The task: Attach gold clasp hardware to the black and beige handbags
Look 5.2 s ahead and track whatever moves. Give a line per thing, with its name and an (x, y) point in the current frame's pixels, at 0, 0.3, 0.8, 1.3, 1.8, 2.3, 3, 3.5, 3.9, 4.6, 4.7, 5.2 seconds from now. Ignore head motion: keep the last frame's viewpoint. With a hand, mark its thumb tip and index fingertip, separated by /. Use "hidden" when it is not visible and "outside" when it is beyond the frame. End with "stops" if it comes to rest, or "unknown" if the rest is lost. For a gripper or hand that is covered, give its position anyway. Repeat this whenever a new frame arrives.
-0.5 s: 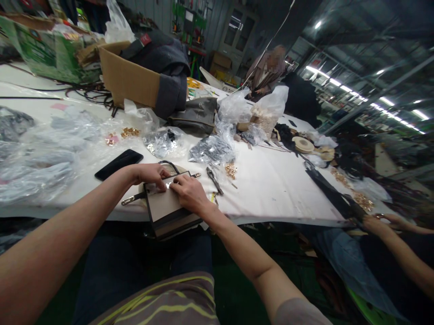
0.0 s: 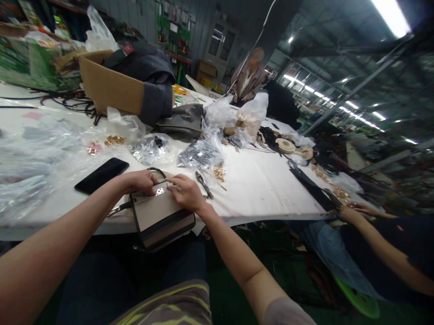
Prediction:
dark metal hand tool: (203, 184) (201, 180) (207, 180) (160, 180) (163, 182) (164, 181) (160, 183) (157, 184) (162, 185) (154, 179) (160, 182) (148, 189)
right hand: (174, 186)/(170, 182) (195, 178)/(200, 176) (206, 161)/(208, 177) (158, 163)/(164, 183) (162, 166)/(167, 183) (166, 159)/(174, 175) unknown

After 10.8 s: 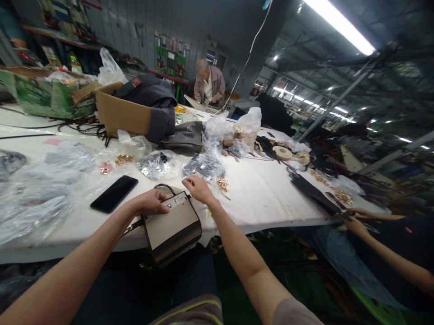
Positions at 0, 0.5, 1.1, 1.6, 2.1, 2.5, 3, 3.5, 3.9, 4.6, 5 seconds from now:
left hand: (168, 213)/(169, 211) (169, 215)/(167, 214) (166, 194)/(165, 192) (157, 204)/(158, 197) stops
right hand: (183, 182)/(182, 185) (184, 206)/(179, 198) (181, 195)/(178, 188) (180, 199)/(178, 192) (179, 200)/(179, 190) (213, 181)/(210, 181) (211, 180)/(210, 179) (210, 180)/(208, 179) (212, 178)/(210, 176) (213, 177)/(210, 175) (215, 176)/(212, 176)

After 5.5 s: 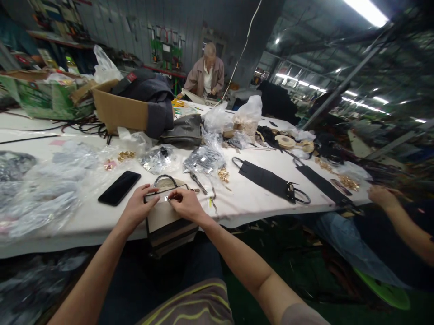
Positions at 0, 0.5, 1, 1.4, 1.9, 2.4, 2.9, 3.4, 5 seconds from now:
small silver metal plate: (167, 198) (167, 199) (154, 199) hidden hidden hidden hidden hidden hidden
right hand: (172, 202)/(167, 200) (171, 202)/(167, 202) (154, 209)/(154, 199) (151, 205)/(151, 200) (152, 204)/(152, 203) (154, 198)/(150, 191) (152, 197)/(147, 198) (150, 200)/(149, 199) unknown

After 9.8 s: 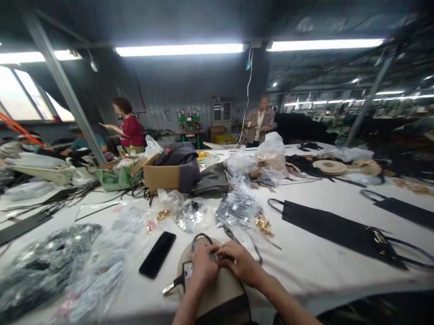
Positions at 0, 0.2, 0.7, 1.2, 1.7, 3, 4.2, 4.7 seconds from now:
black and beige handbag: (217, 293) (218, 288) (218, 303) (217, 300) stops
dark metal hand tool: (232, 237) (232, 237) (232, 237) (236, 239) (233, 231) (218, 247) (218, 250) (219, 233)
right hand: (223, 263)/(216, 260) (223, 263)/(216, 262) (223, 262)/(217, 259) (236, 236)/(235, 233) (229, 235)/(230, 231) (210, 232)/(221, 249) (205, 230)/(217, 244) (207, 208)/(217, 221)

